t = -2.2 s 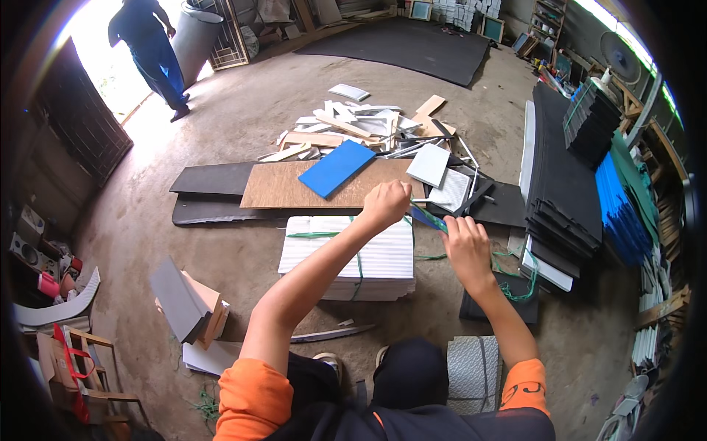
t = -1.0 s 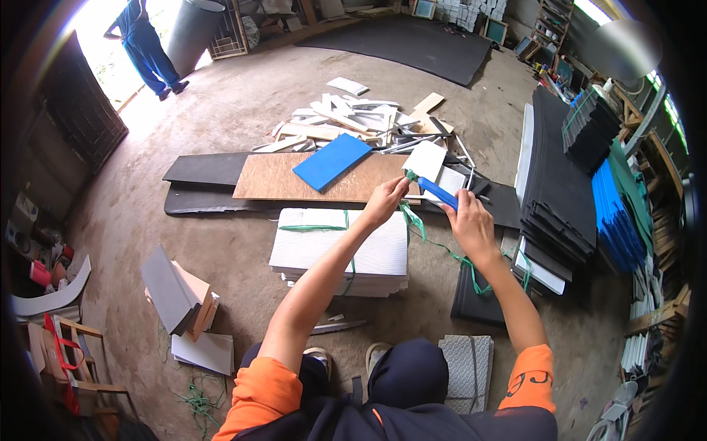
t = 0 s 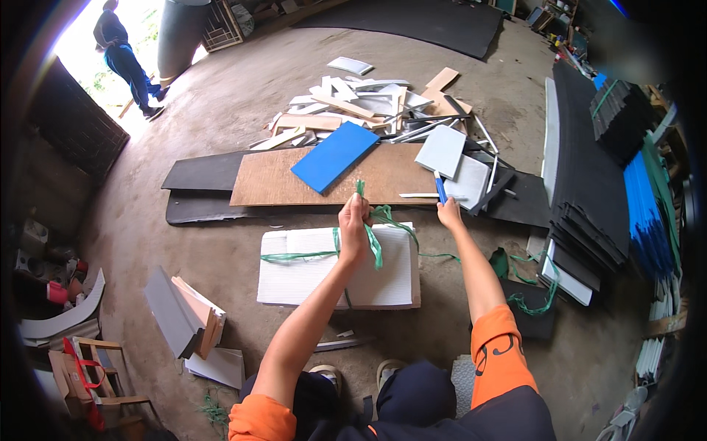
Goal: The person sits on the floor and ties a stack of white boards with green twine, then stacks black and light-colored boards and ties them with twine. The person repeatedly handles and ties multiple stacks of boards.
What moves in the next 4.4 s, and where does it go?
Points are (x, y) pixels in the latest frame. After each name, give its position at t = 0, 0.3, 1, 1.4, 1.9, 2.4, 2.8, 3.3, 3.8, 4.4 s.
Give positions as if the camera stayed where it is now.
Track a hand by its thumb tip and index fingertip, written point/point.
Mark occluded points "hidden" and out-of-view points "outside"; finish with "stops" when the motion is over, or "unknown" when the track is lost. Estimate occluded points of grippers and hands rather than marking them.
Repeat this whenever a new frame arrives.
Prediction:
green twine: (340, 249) (342, 248) (347, 249) (339, 251) (342, 241) (350, 254) (358, 251) (351, 247) (350, 248) (355, 255)
long green twine strand: (497, 281) (489, 278) (496, 327) stops
left hand: (356, 194)/(359, 214) (361, 193)/(366, 213) (357, 183)/(380, 196) (308, 164)/(319, 189) (317, 199)/(309, 211) (351, 249)/(336, 247) (356, 244)/(344, 238) (347, 244)/(346, 241) (343, 251)/(348, 246) (344, 254)/(354, 242)
right hand: (436, 202)/(447, 200) (428, 184)/(430, 180) (488, 251)/(479, 260) (452, 213)/(444, 228) (372, 220)/(379, 223) (371, 226)/(375, 233) (374, 231)/(374, 238) (364, 238)/(364, 239) (369, 242)/(372, 238) (364, 258)/(363, 258)

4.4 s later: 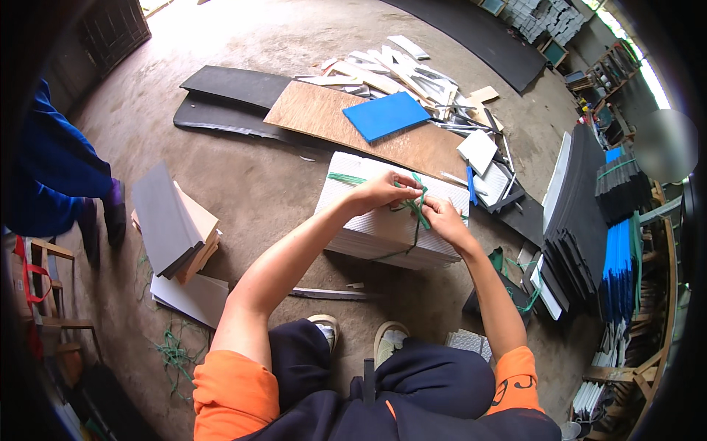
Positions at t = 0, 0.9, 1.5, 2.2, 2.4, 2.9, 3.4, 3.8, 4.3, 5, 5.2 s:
left hand: (421, 196)/(423, 191) (413, 202)/(412, 201) (409, 182)/(401, 189) (386, 179)/(376, 174) (399, 187)/(388, 181) (420, 187)/(410, 173) (406, 167)/(404, 139) (430, 210)/(438, 199) (427, 210)/(436, 199) (426, 206)/(424, 199) (427, 205)/(424, 197)
right hand: (422, 210)/(415, 211) (419, 202)/(414, 205) (402, 216)/(407, 197) (445, 227)/(449, 203) (449, 213)/(449, 202) (438, 181)/(434, 190) (454, 157)/(427, 170) (461, 166)/(427, 173) (465, 165)/(417, 194) (441, 198)/(432, 184) (454, 201)/(444, 187)

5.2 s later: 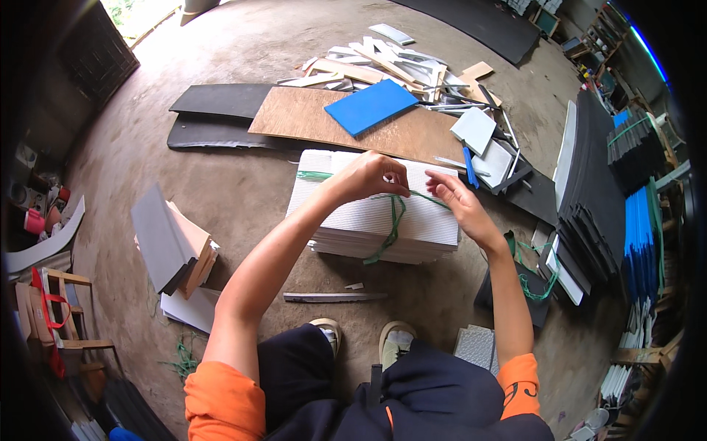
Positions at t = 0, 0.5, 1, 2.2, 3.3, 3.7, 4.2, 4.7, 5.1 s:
left hand: (408, 196)/(404, 188) (409, 187)/(403, 185) (381, 172)/(362, 172) (398, 199)/(399, 180) (394, 190)/(392, 184) (399, 177)/(385, 177) (386, 216)/(405, 215) (393, 223)/(399, 214) (403, 213)/(403, 201)
right hand: (437, 188)/(427, 174) (452, 211)/(447, 198) (425, 167)/(422, 180) (408, 196)/(405, 201) (398, 195)/(402, 181) (395, 192)/(397, 186) (402, 185)/(398, 188) stops

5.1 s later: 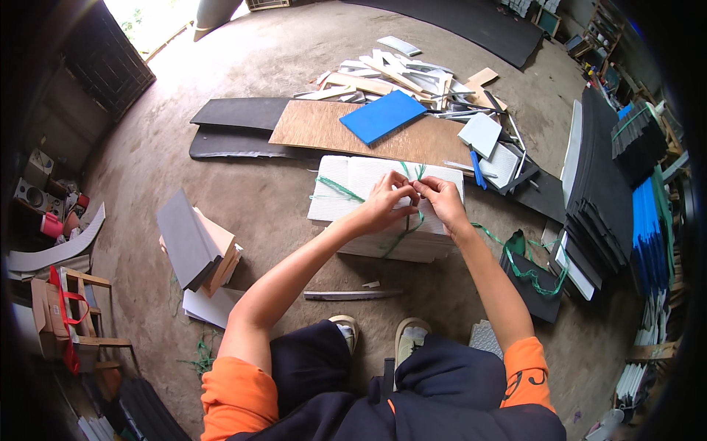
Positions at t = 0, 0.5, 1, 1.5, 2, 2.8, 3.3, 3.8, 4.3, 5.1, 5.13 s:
left hand: (416, 208)/(415, 197) (399, 175)/(400, 177) (408, 179)/(406, 177) (411, 184)/(411, 173) (407, 185)/(404, 179) (402, 178)/(394, 179) (401, 177)/(393, 180) (402, 182)/(402, 176) (411, 181)/(411, 184) (403, 163)/(401, 171) (405, 162)/(404, 170)
right hand: (415, 184)/(412, 184) (417, 180)/(413, 182) (413, 181)/(411, 179) (412, 185)/(408, 181) (411, 187)/(408, 184) (455, 154)/(451, 150) (409, 187)/(412, 181) (413, 182)/(413, 178) (414, 187)/(415, 175) (453, 167)/(443, 174) (456, 166)/(445, 175)

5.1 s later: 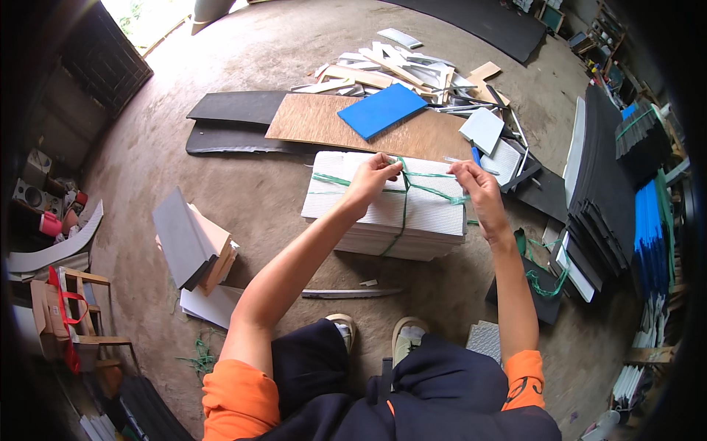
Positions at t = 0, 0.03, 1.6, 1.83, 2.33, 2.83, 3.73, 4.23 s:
green twine: (407, 182) (408, 182) (412, 195) (417, 197) (430, 202) (415, 196) (408, 185) (409, 186)
left hand: (402, 161)/(400, 169) (405, 160)/(403, 168) (421, 180)/(422, 175) (420, 193)/(425, 181) (408, 202)/(410, 191) (413, 196)/(412, 193) (405, 184)/(401, 186) (404, 187)/(399, 183)
right hand: (455, 167)/(444, 174) (458, 165)/(446, 175) (442, 216)/(446, 240) (437, 206)/(439, 230) (440, 204)/(435, 224) (443, 183)/(443, 207) (418, 191)/(415, 183) (413, 189)/(414, 183)

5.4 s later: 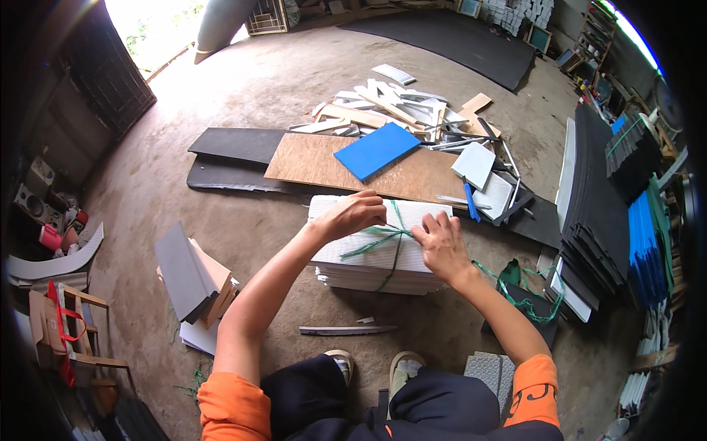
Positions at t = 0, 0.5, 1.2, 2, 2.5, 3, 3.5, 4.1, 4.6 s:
stack of white boards: (381, 243) (381, 243) (381, 243) (376, 239) (360, 236) (248, 207) (247, 208) (243, 209) (256, 208)
green twine: (400, 232) (404, 232) (404, 232) (387, 224) (360, 213) (242, 177) (241, 194) (246, 193) (240, 192)
left hand: (384, 225)/(383, 221) (389, 221)/(385, 214) (399, 225)/(394, 220) (367, 222)/(360, 214) (293, 229)/(300, 220) (206, 192)/(193, 189) (220, 195)/(191, 200) (254, 200)/(231, 189) (386, 247)/(391, 234)
right hand: (425, 240)/(413, 233) (424, 247)/(424, 245) (417, 252)/(419, 253) (397, 242)/(404, 222) (374, 218)/(376, 219) (253, 177)/(257, 177) (277, 189)/(297, 168) (278, 194)/(303, 183) (449, 280)/(450, 275)

